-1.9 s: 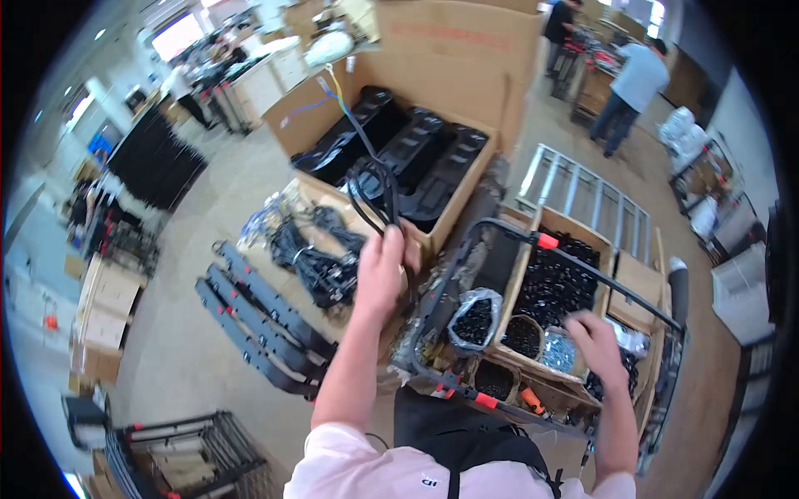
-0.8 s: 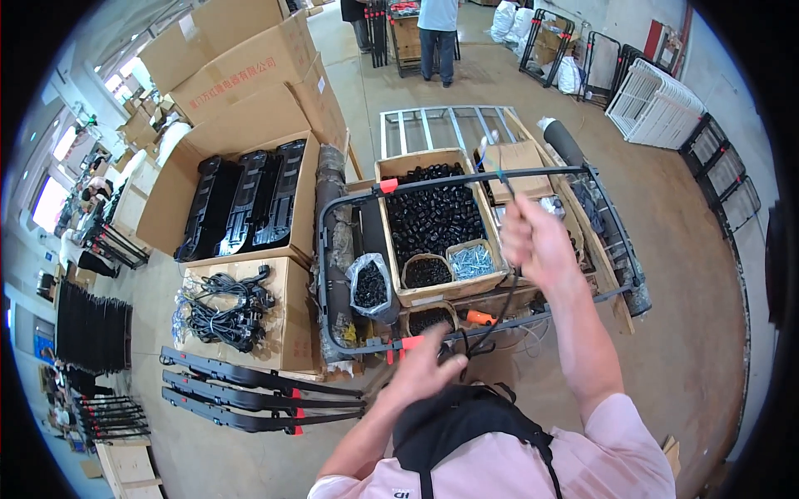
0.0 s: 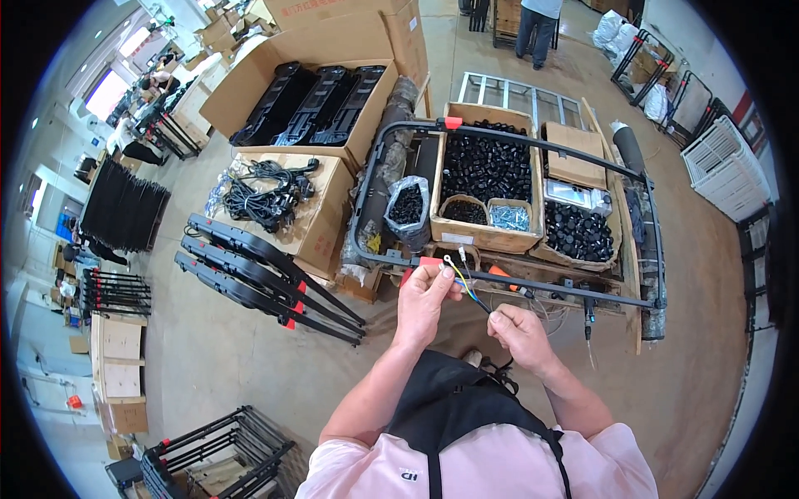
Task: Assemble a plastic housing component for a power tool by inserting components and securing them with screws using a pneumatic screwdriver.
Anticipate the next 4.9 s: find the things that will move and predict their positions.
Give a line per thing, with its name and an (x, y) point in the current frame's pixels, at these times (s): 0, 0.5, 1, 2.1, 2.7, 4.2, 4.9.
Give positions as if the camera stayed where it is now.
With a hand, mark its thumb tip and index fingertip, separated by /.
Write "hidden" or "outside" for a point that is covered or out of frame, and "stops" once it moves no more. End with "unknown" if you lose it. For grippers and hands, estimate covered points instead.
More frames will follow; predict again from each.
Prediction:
black power cord with colored wire ends: (502, 327) (434, 317) (413, 318) (397, 304) (399, 306) (388, 296) (379, 303)
left hand: (446, 270)/(449, 269) (389, 272)/(407, 271) (388, 285)/(396, 286) (389, 274)/(393, 283) (389, 276)/(390, 285) (375, 318)/(381, 314) (372, 316)/(379, 326)
right hand: (493, 316)/(493, 336) (436, 312)/(442, 332) (416, 316)/(419, 330) (401, 307)/(402, 320) (404, 313)/(404, 327) (388, 290)/(381, 294) (389, 254)/(398, 263)

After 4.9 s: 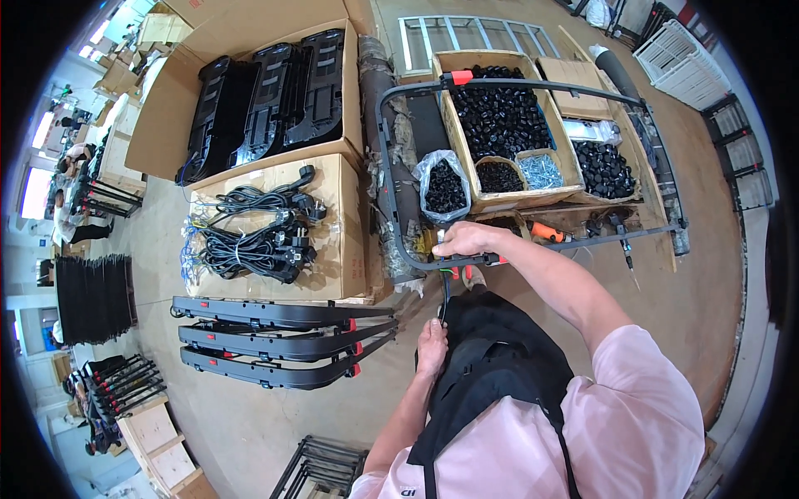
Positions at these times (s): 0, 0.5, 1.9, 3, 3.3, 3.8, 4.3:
black power cord with colored wire ends: (443, 306) (445, 294) (434, 259) (441, 253) stops
small black plastic cord clip: hidden hidden (439, 176) (434, 284) (443, 279) (460, 279) (451, 281)
left hand: (435, 320)/(445, 327) (447, 315)/(454, 314) (443, 276)/(451, 278) (453, 277)/(449, 271) (453, 273)/(451, 268) (446, 267)/(450, 273) (449, 274)/(454, 280)
right hand: (440, 250)/(450, 256) (436, 199)/(436, 210) (445, 182)/(440, 173) (443, 288)/(423, 280) (448, 285)/(446, 276) (470, 274)/(466, 277) (455, 274)/(447, 277)

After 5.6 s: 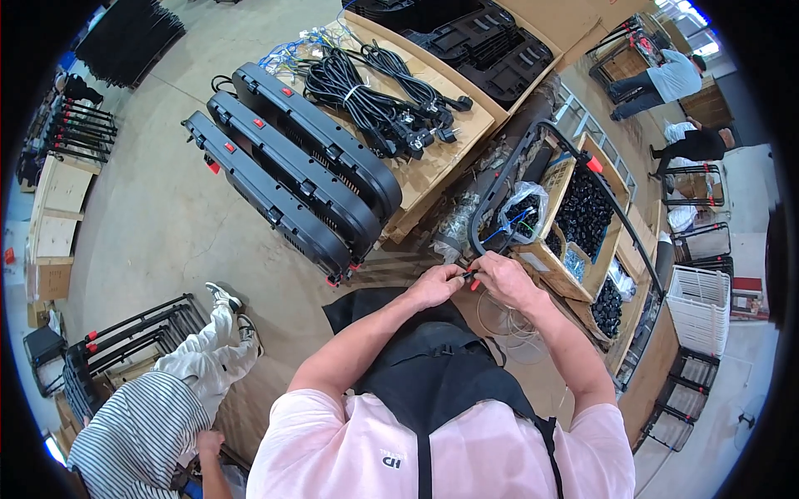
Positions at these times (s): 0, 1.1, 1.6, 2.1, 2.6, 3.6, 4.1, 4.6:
red-handled pliers: (474, 279) (470, 272) (473, 264) (475, 259) (498, 301) (474, 297) (469, 299) (470, 308)
left hand: (460, 281)/(463, 282) (460, 278)/(460, 281) (459, 276)/(458, 276) (466, 279)/(464, 283) (481, 270)/(480, 274) (470, 270)/(471, 273) stops
right hand: (480, 278)/(478, 269) (470, 295)/(477, 282) (448, 266)/(461, 264) (476, 278)/(484, 276) (445, 302)/(449, 286) (478, 320)/(482, 290) (475, 322)/(487, 287) (463, 333)/(489, 293)

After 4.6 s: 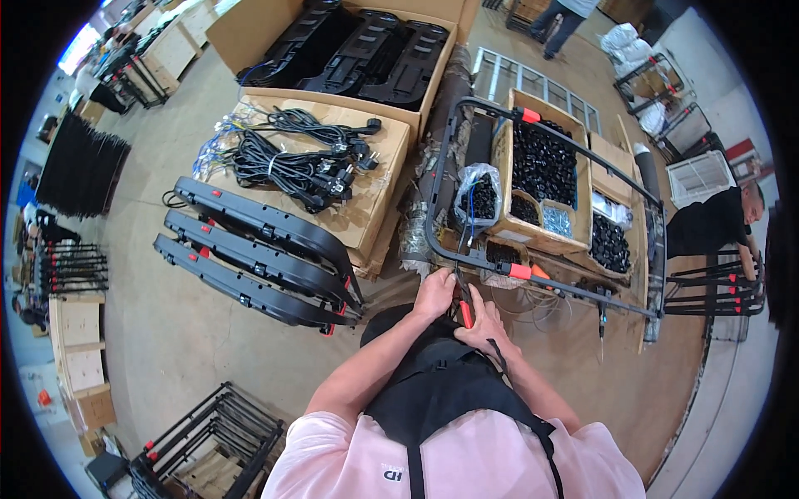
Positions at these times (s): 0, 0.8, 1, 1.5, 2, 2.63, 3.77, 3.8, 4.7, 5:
black power cord with colored wire ends: (459, 247) (462, 236) (468, 237) (464, 231) (432, 288) stops
red-handled pliers: (464, 307) (457, 299) (458, 296) (446, 292) (456, 298) (464, 284) (461, 269) stops
black vented plastic housing cover: hidden hidden hidden hidden hidden (432, 61) (425, 51) (421, 40) (467, 168) (459, 178)
left hand: (452, 276)/(452, 277) (462, 242)/(445, 239) (467, 242)/(451, 241) (465, 233)/(449, 233) (469, 231)/(452, 234) (461, 231)/(444, 236) (386, 92)/(379, 78) (386, 83)/(378, 70) (414, 226)/(400, 215) (433, 239)/(417, 220)
right hand: (464, 334)/(476, 286) (452, 319)/(464, 281) (451, 314)/(466, 280) (434, 309)/(456, 278) (442, 319)/(454, 280) (454, 295)/(466, 293) (548, 302)/(538, 295) (551, 296)/(540, 288) (470, 199)/(467, 202) (462, 207)/(459, 210)

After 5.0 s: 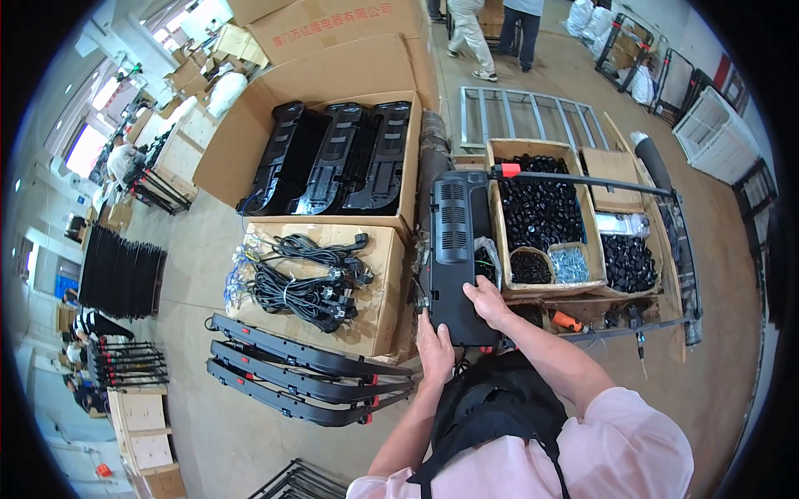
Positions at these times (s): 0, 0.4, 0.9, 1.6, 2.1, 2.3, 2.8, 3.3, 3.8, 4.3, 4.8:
orange pneumatic screwdriver: (568, 322) (568, 322) (571, 321) (607, 337) (622, 367) (622, 354) (610, 308) (564, 270) (502, 230) (482, 217) (478, 210)
handful of small black screws: hidden hidden hidden (516, 323) (526, 318) (522, 331) (510, 368) (508, 336) (468, 276) (463, 271) (459, 268)
left hand: (442, 325)/(426, 310) (512, 366)/(513, 365) (532, 331)/(529, 315) (519, 312)/(521, 314) (525, 302)/(531, 307) (522, 310)/(528, 312) (509, 352)/(519, 350) (505, 313)/(514, 306) (456, 258)/(465, 258) (450, 258)/(458, 253) (446, 253)/(455, 246)
right hand: (467, 284)/(467, 285) (554, 334)/(549, 338) (555, 316)/(548, 322) (601, 334)/(593, 330) (601, 377)/(609, 353) (595, 367)/(606, 339) (585, 322)/(587, 291) (544, 286)/(544, 251) (489, 250)/(489, 218) (475, 240)/(472, 211) (470, 231)/(469, 202)

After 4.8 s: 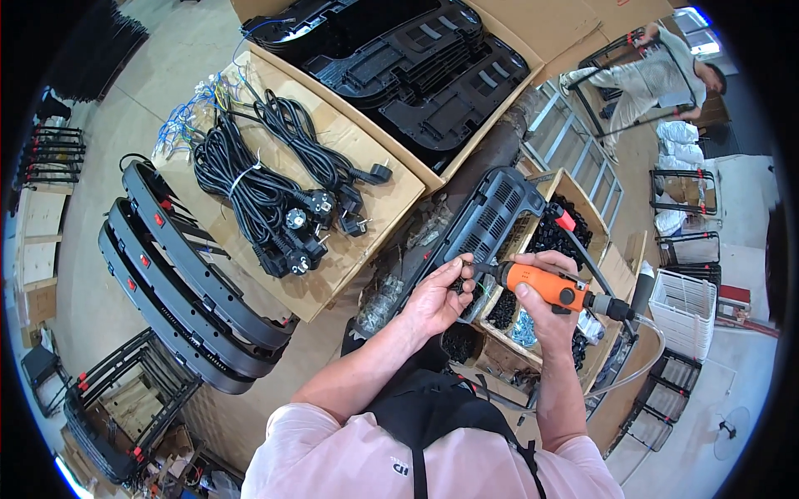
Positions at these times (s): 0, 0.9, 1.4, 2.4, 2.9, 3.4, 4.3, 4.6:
black vented plastic housing cover: (472, 247) (472, 247) (462, 261) (462, 256) (462, 258) (457, 267) (464, 303) (464, 303)
orange pneumatic screwdriver: (549, 287) (543, 284) (539, 274) (510, 247) (501, 260) (497, 257) (546, 380) (541, 405)
handful of small black screws: (458, 284) (458, 285) hidden hidden hidden hidden (441, 383) (445, 398)
left hand: (456, 260)/(469, 259) (455, 260)/(471, 261) (432, 269)/(425, 257) (438, 274)/(432, 255) (438, 272)/(433, 254) (438, 270)/(432, 254) (442, 362)/(453, 359) (458, 381)/(462, 376)
right hand: (518, 289)/(540, 257) (513, 287)/(535, 254) (508, 276)/(530, 244) (478, 249)/(493, 222) (470, 261)/(479, 237) (467, 258)/(475, 238) (525, 381)/(541, 354) (523, 407)/(540, 383)

